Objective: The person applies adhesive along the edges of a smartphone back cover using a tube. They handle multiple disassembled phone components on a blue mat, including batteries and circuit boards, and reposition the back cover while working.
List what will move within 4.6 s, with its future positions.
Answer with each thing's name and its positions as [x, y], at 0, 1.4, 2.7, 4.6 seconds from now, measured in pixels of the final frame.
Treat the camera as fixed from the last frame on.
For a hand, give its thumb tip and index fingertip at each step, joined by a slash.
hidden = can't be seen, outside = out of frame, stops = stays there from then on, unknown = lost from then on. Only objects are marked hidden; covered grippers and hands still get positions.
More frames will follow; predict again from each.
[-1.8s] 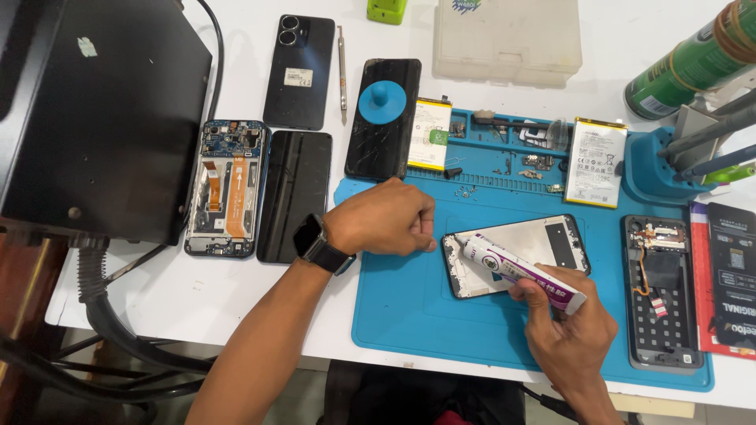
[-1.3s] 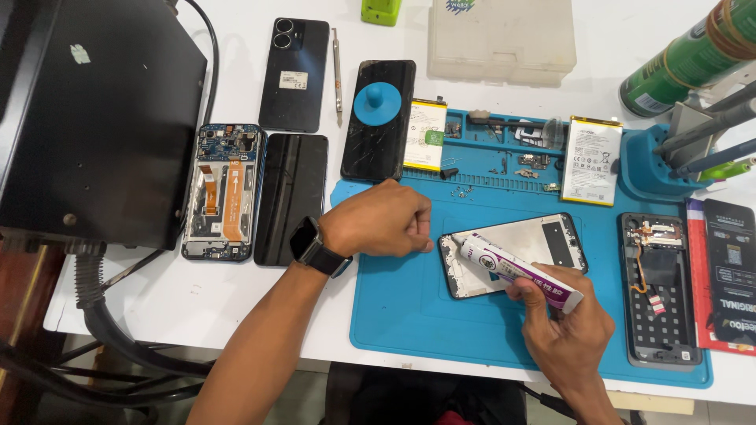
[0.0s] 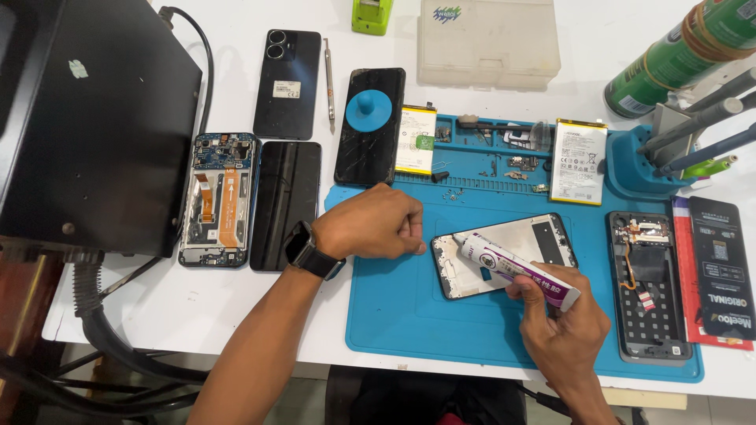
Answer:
white and purple adhesive tube: [519, 270] [526, 271] [536, 269] [544, 267]
right hand: [518, 278]/[536, 270] [525, 276]/[543, 272] [533, 273]/[552, 270] [545, 271]/[563, 270]

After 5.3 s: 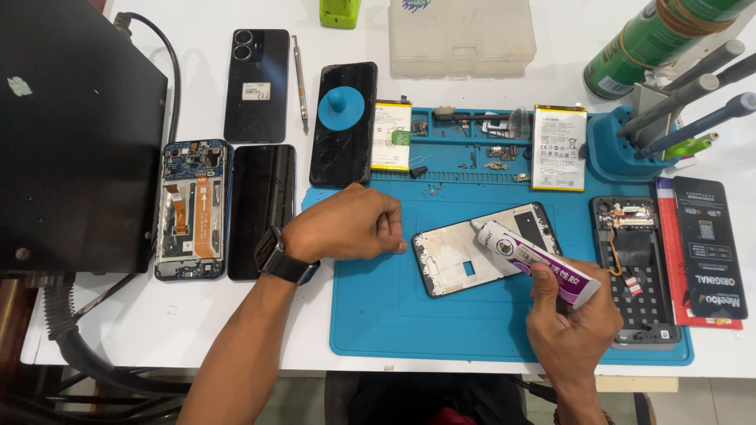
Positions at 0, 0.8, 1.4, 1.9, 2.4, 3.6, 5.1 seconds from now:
white and purple adhesive tube: [536, 261] [542, 260] [546, 261] [547, 260] [549, 259] [559, 258] [568, 258]
right hand: [536, 264]/[553, 264] [542, 262]/[559, 264] [545, 262]/[563, 263] [547, 261]/[565, 262] [548, 259]/[566, 261] [558, 257]/[573, 264] [567, 255]/[583, 262]

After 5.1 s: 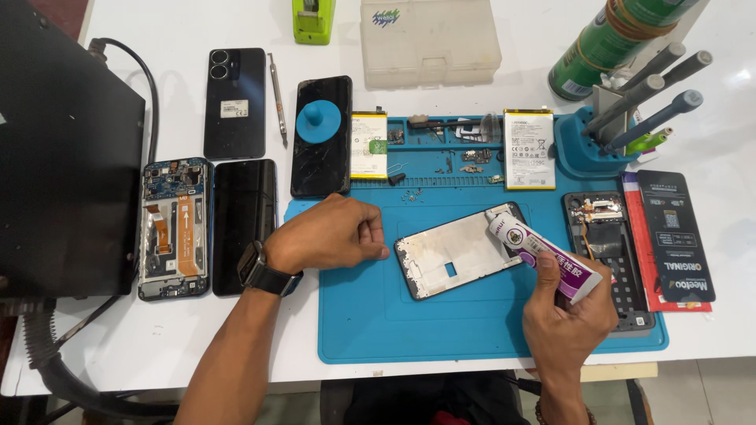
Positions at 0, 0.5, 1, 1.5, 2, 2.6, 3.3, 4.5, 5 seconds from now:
white and purple adhesive tube: [543, 255] [547, 253] [549, 253] [553, 254] [556, 252] [558, 251] [565, 250] [569, 250] [680, 266]
right hand: [542, 253]/[558, 259] [547, 253]/[561, 261] [550, 251]/[564, 258] [553, 252]/[566, 258] [555, 249]/[569, 257] [559, 248]/[572, 256] [564, 247]/[578, 254] [567, 244]/[583, 254] [704, 276]/[676, 272]

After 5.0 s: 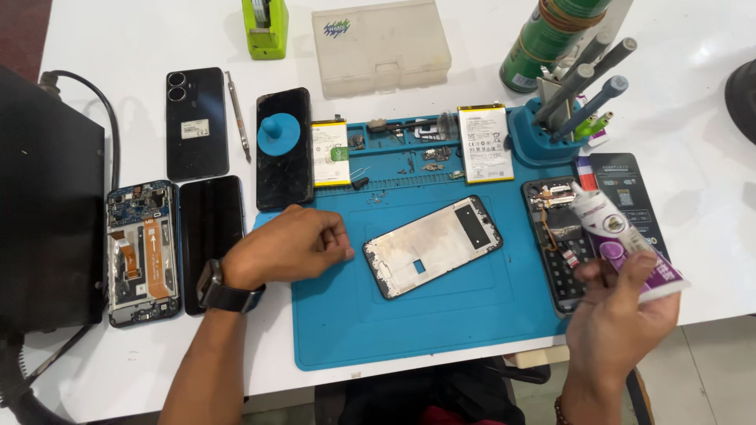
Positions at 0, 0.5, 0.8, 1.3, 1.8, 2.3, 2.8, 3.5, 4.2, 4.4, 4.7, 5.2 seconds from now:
white and purple adhesive tube: [624, 244] [569, 211] [561, 213] [586, 262] [636, 259] [660, 274] [630, 260] [493, 281] [476, 276] stops
black-edged phone cover with silver inner plate: [432, 248] [432, 248] [437, 250] [438, 237] [422, 207] [458, 238] stops
left hand: [347, 254]/[340, 255] [381, 285]/[350, 266] [409, 283]/[364, 273] [396, 236]/[377, 202] [413, 161]/[414, 167] [502, 215]/[494, 198] [495, 220]/[485, 204] [373, 239]/[364, 237] [378, 247]/[362, 243] stops
right hand: [643, 252]/[622, 251] [598, 214]/[565, 206] [589, 216]/[558, 215] [625, 275]/[590, 257] [674, 283]/[636, 265] [705, 305]/[651, 281] [670, 284]/[640, 265] [497, 285]/[503, 269] [479, 276]/[487, 267] [479, 277]/[487, 269] stops

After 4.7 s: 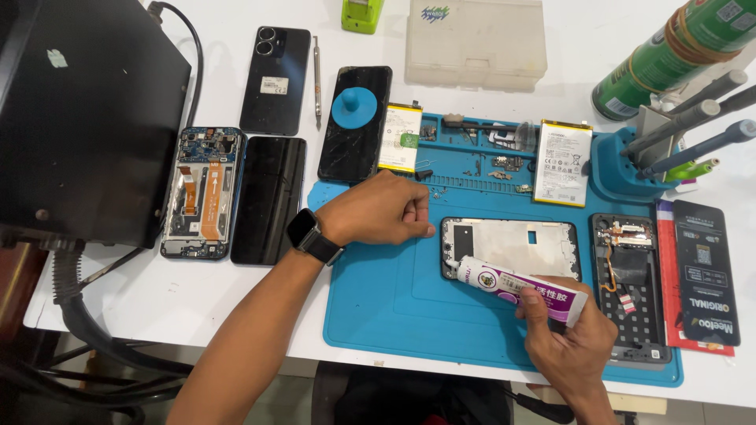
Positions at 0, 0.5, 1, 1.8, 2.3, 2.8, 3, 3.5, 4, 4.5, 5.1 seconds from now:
white and purple adhesive tube: [521, 289] [521, 291] [520, 294] [519, 295] [519, 296] [520, 297] [520, 299] [520, 300] [520, 302] [521, 303] [543, 304]
right hand: [527, 289]/[535, 285] [526, 292]/[534, 288] [525, 293]/[533, 290] [523, 294]/[531, 291] [524, 295]/[532, 294] [525, 296]/[533, 293] [526, 297]/[533, 294] [525, 298]/[533, 295] [525, 299]/[535, 298] [526, 300]/[535, 298] [561, 302]/[563, 299]

